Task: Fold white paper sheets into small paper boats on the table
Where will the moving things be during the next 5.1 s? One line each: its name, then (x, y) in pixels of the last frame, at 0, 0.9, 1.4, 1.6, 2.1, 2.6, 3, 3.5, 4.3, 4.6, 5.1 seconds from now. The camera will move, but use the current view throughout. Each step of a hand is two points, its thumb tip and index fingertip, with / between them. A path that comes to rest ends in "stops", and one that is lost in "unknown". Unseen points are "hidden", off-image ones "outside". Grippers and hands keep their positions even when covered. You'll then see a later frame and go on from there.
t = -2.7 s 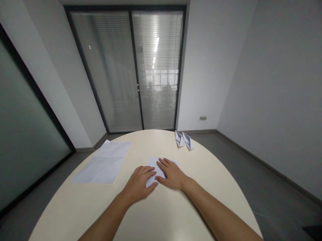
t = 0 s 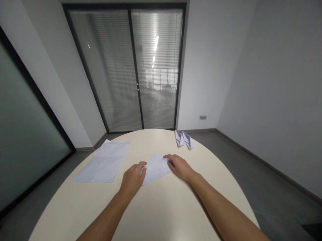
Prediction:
partly folded white paper: (156, 168) (156, 165) (156, 165) (156, 165) (156, 165) (155, 165) (155, 164) (148, 164) (148, 164) (149, 162) (153, 162)
left hand: (143, 168)/(146, 165) (156, 180)/(158, 170) (156, 180)/(159, 170) (156, 180)/(161, 170) (155, 178)/(157, 167) (150, 173)/(147, 164) (154, 174)/(157, 167) (149, 170)/(149, 163) (151, 175)/(152, 169) (150, 174)/(154, 170) (150, 172)/(155, 170)
right hand: (169, 162)/(164, 158) (167, 163)/(161, 158) (170, 159)/(163, 154) (155, 169)/(153, 160) (162, 165)/(162, 156) (160, 169)/(160, 158) (160, 169)/(160, 159) (158, 180)/(152, 178) (161, 167)/(156, 168) (159, 170)/(155, 167) (162, 172)/(157, 162)

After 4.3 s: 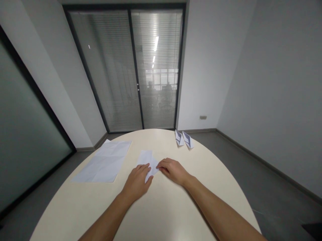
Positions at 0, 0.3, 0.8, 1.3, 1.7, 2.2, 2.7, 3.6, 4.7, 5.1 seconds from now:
partly folded white paper: (148, 165) (149, 163) (153, 163) (154, 161) (155, 161) (155, 161) (155, 161) (156, 167) (156, 172) (160, 178)
left hand: (151, 175)/(152, 169) (150, 174)/(154, 171) (150, 173)/(155, 171) (146, 170)/(148, 170) (145, 169)/(147, 169) (145, 167)/(148, 170) (144, 167)/(144, 164) (142, 168)/(141, 162) (152, 175)/(154, 167) (156, 186)/(161, 173)
right hand: (161, 168)/(156, 169) (159, 171)/(155, 168) (162, 173)/(157, 163) (162, 166)/(161, 165) (165, 164)/(163, 164) (165, 162)/(164, 163) (167, 160)/(166, 158) (171, 159)/(172, 146) (157, 177)/(154, 165) (158, 166)/(155, 160)

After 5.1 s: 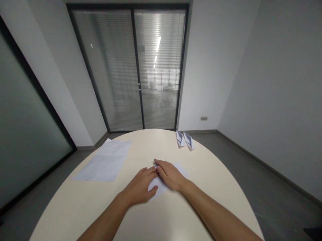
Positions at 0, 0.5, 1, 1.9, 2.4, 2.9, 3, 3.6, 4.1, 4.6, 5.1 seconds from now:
partly folded white paper: (159, 179) (158, 174) (157, 171) (155, 171) (156, 171) (156, 171) (156, 171) (156, 169) stops
left hand: (156, 187)/(161, 174) (160, 187)/(161, 172) (153, 176)/(152, 169) (142, 174)/(139, 173) (142, 173)/(140, 173) (143, 172)/(143, 175) (142, 171)/(143, 173) (144, 172)/(144, 172) (147, 174)/(145, 175) stops
right hand: (158, 167)/(155, 161) (161, 166)/(159, 158) (165, 166)/(166, 159) (168, 163)/(171, 159) (169, 163)/(171, 159) (169, 163)/(171, 161) (169, 163)/(171, 163) (169, 162)/(171, 164) (169, 162)/(170, 160) (169, 162)/(167, 156) (168, 161)/(166, 161)

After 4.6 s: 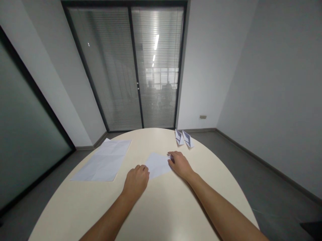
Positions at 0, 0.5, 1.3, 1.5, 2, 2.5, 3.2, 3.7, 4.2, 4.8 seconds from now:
left hand: (147, 172)/(147, 174) (147, 172)/(148, 175) (151, 173)/(150, 168) (150, 173)/(150, 168) (150, 173)/(151, 169) (149, 171)/(150, 168) (149, 171)/(148, 170) (148, 170)/(147, 170) (148, 169)/(147, 170) (144, 167)/(145, 168)
right hand: (170, 160)/(168, 154) (169, 159)/(167, 159) (162, 169)/(166, 162) (163, 169)/(167, 162) (162, 170)/(167, 162) (163, 171)/(166, 163) (163, 169)/(168, 164) (165, 167)/(169, 166) (169, 165)/(168, 165) (171, 162)/(170, 164)

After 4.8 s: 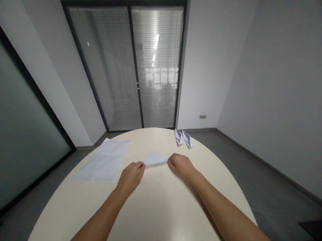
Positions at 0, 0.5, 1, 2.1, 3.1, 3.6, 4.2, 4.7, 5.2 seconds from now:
partly folded white paper: (155, 159) (156, 160) (155, 160) (158, 158) (156, 158) (152, 160) (149, 164) stops
left hand: (143, 166)/(144, 167) (142, 165)/(142, 166) (141, 167)/(143, 162) (143, 167)/(150, 164) (150, 173)/(155, 165) (148, 169)/(150, 163) (147, 170)/(148, 162) (150, 174)/(150, 166) (152, 175)/(151, 169)
right hand: (170, 161)/(170, 163) (171, 159)/(169, 157) (170, 159)/(168, 155) (152, 178)/(152, 162) (159, 171)/(160, 158) (158, 171)/(156, 164) (157, 179)/(151, 179) (162, 168)/(158, 164) (161, 168)/(158, 166)

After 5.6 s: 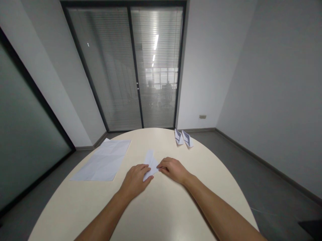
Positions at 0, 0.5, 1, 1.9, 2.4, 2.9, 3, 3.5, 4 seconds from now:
left hand: (151, 176)/(151, 170) (150, 174)/(152, 170) (150, 173)/(154, 171) (146, 169)/(147, 171) (145, 166)/(146, 168) (143, 166)/(145, 164) (143, 166)/(144, 164) (140, 167)/(141, 164) (139, 168)/(140, 164)
right hand: (159, 169)/(157, 169) (160, 168)/(155, 168) (162, 173)/(155, 164) (160, 166)/(159, 166) (161, 163)/(161, 164) (163, 161)/(162, 159) (164, 161)/(163, 158) (167, 160)/(163, 157) (168, 161)/(167, 156)

